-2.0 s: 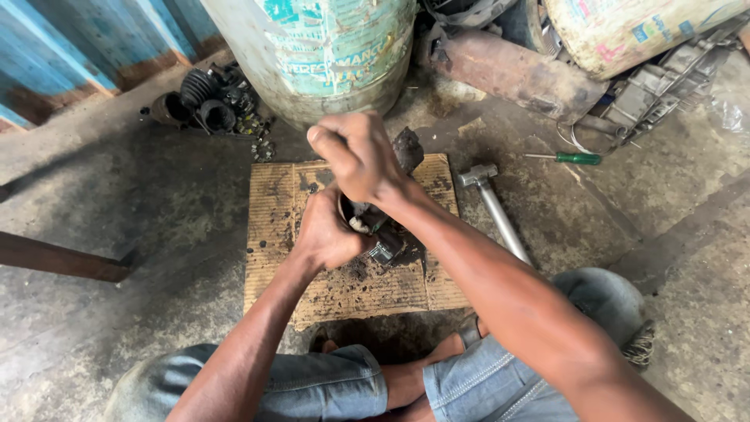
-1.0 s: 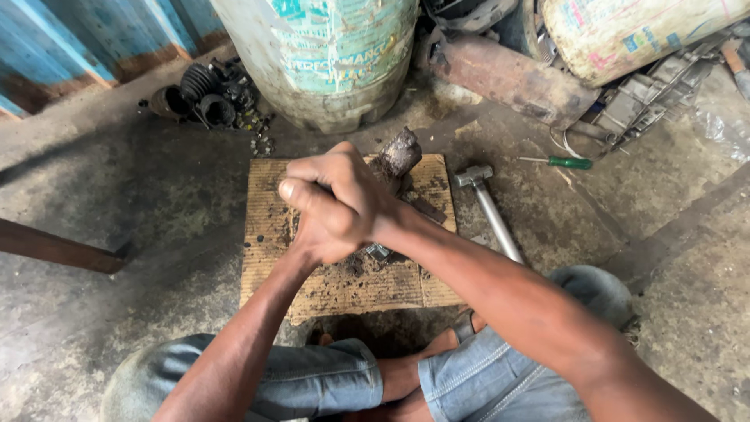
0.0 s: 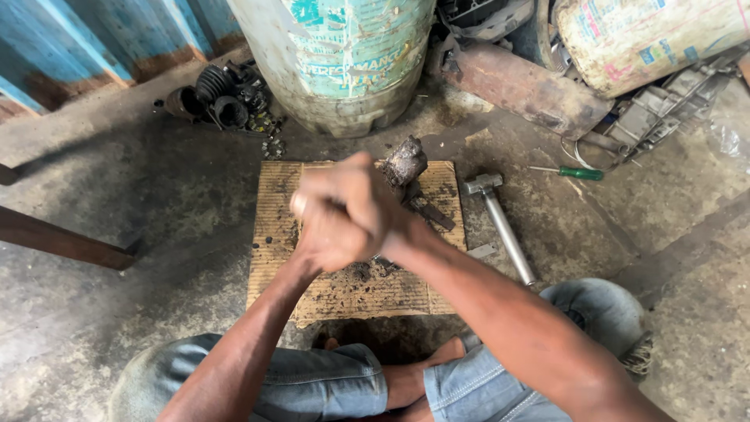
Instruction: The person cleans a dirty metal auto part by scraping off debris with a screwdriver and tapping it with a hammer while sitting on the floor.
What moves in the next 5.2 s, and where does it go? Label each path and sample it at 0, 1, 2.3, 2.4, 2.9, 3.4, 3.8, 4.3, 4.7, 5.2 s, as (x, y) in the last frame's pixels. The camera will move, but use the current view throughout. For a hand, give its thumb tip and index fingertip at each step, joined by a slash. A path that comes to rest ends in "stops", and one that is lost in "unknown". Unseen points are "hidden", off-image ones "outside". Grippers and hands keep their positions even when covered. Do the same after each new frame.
dirty metal auto part: (391, 182) (381, 201) (384, 198) (386, 194) (385, 197) (388, 193) (387, 197) stops
long screwdriver with grey handle: hidden (389, 175) (393, 158) (397, 157) (417, 152) (434, 148) (424, 121) (402, 144) (402, 142) (414, 101)
left hand: (367, 226)/(366, 209) (374, 244)/(365, 183) (379, 240)/(366, 176) (379, 243)/(363, 173) (376, 243)/(367, 176) (379, 241)/(367, 172) (372, 248)/(369, 182) (374, 247)/(376, 180) (382, 240)/(384, 190) (360, 242)/(364, 180)
right hand: (300, 223)/(332, 223) (398, 124)/(406, 152) (424, 128)/(432, 152) (455, 124)/(456, 147) (447, 120)/(448, 144) (455, 64)/(451, 88) (489, 29)/(458, 55) (403, 54)/(400, 79) (404, 44)/(394, 76) outside/(441, 32)

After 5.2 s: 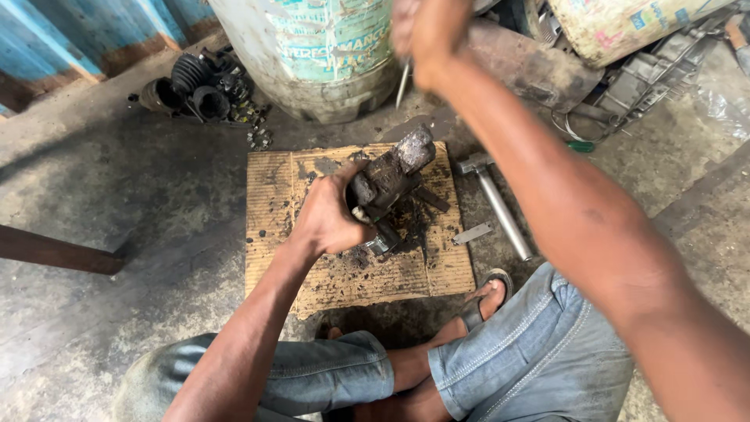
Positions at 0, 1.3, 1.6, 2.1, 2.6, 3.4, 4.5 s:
long screwdriver with grey handle: (405, 76) (416, 104) (402, 144) (400, 154) (411, 114) (411, 118) (404, 163)
right hand: outside outside/(435, 44) (401, 40)/(399, 83) (392, 70)/(397, 100) (435, 25)/(431, 61) (425, 26)/(423, 56) (397, 81)/(406, 106)

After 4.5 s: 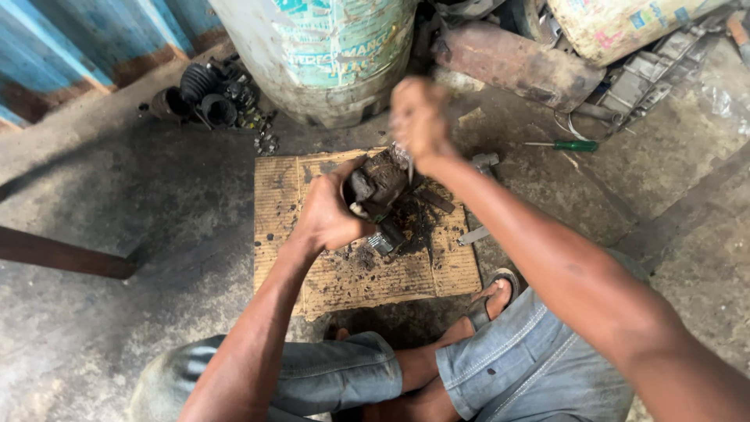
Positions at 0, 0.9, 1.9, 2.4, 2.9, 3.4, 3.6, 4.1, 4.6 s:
dirty metal auto part: (381, 183) (391, 182) (390, 186) (392, 184) (390, 186) (393, 184) stops
long screwdriver with grey handle: (411, 165) (424, 121) (423, 140) (413, 152) (414, 125) (430, 130) (437, 133) (449, 114) (416, 140)
left hand: (371, 225)/(363, 156) (371, 229)/(370, 162) (365, 229)/(370, 165) (372, 225)/(372, 165) (373, 230)/(370, 164) (376, 229)/(379, 167) (373, 227)/(370, 159) (374, 227)/(372, 165) (385, 227)/(377, 166)
right hand: (406, 84)/(414, 109) (438, 42)/(434, 74) (437, 60)/(436, 89) (408, 67)/(409, 94) (432, 36)/(432, 66) (414, 81)/(418, 110) (470, 65)/(466, 93) (515, 56)/(491, 89) (478, 82)/(465, 105)

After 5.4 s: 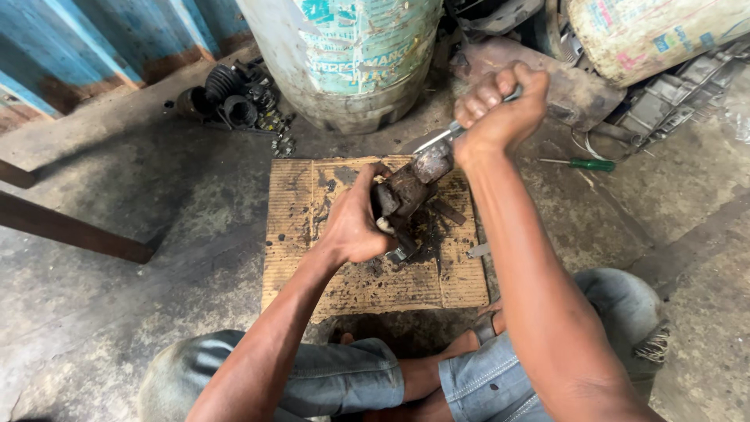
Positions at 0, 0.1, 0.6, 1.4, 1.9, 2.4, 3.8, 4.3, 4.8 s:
long screwdriver with grey handle: (455, 128) (419, 160) (407, 125) (410, 123) (402, 169) (400, 163) (415, 150) (407, 152) (399, 154)
right hand: (514, 70)/(500, 97) (470, 84)/(465, 110) (412, 50)/(412, 81) (432, 41)/(433, 72) (402, 90)/(408, 116) (404, 72)/(408, 106) (427, 45)/(423, 80) (374, 82)/(375, 118) (405, 49)/(404, 84)

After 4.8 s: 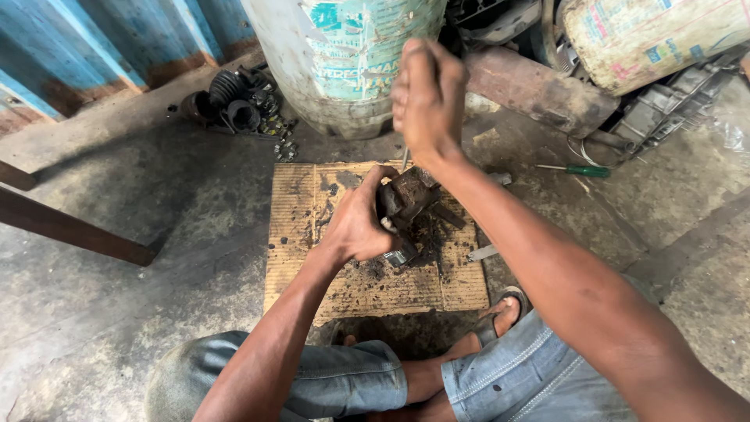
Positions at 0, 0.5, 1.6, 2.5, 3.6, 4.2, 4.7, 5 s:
dirty metal auto part: (408, 197) (398, 201) (408, 202) (407, 199) (410, 199) (414, 198) (418, 192) (432, 189)
long screwdriver with grey handle: (407, 155) (403, 196) (401, 157) (443, 141) (428, 177) (447, 156) (367, 226) (383, 208)
left hand: (395, 236)/(394, 183) (395, 234)/(389, 185) (390, 243)/(398, 191) (383, 242)/(390, 191) (393, 241)/(396, 189) (397, 244)/(399, 183) (334, 224)/(350, 212) (394, 223)/(395, 215)
right hand: (415, 55)/(413, 88) (385, 111)/(389, 137) (408, 60)/(409, 97) (469, 67)/(468, 84) (478, 102)/(461, 126) (501, 109)/(495, 120) (350, 225)/(370, 233) (363, 208)/(383, 213)

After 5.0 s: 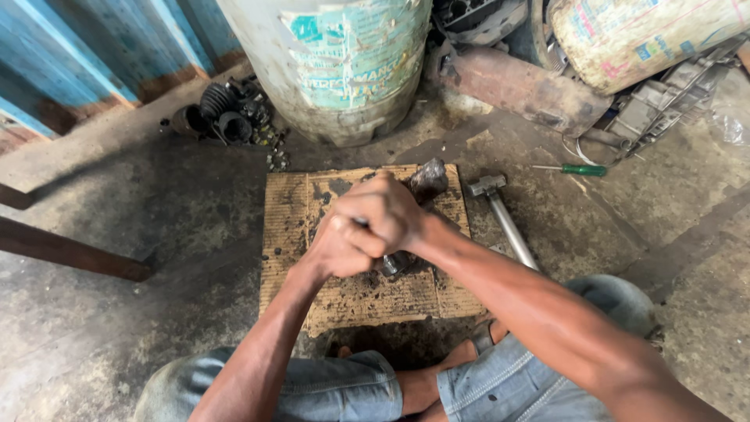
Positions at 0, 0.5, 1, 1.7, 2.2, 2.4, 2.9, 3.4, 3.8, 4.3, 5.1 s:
dirty metal auto part: (411, 199) (399, 201) (383, 209) (389, 205) (395, 209) (395, 208) (396, 208) (389, 201) stops
long screwdriver with grey handle: (360, 223) hidden hidden hidden (415, 175) (415, 175) (417, 177) (434, 157) (435, 144) (418, 160) (414, 162)
left hand: (374, 236)/(375, 228) (362, 242)/(365, 221) (361, 256)/(372, 195) (367, 255)/(377, 188) (369, 255)/(382, 192) (371, 257)/(383, 189) (376, 255)/(382, 190) (375, 251)/(374, 182) (373, 253)/(373, 184) (371, 247)/(372, 181) (374, 252)/(373, 187)
right hand: (338, 224)/(360, 227) (326, 252)/(336, 259) (402, 170)/(412, 186) (470, 141)/(471, 163) (461, 141)/(466, 162) (463, 134)/(465, 157) (463, 136)/(466, 162) (480, 117)/(476, 141) (493, 96)/(489, 125) (447, 104)/(451, 131) (455, 90)/(457, 119)

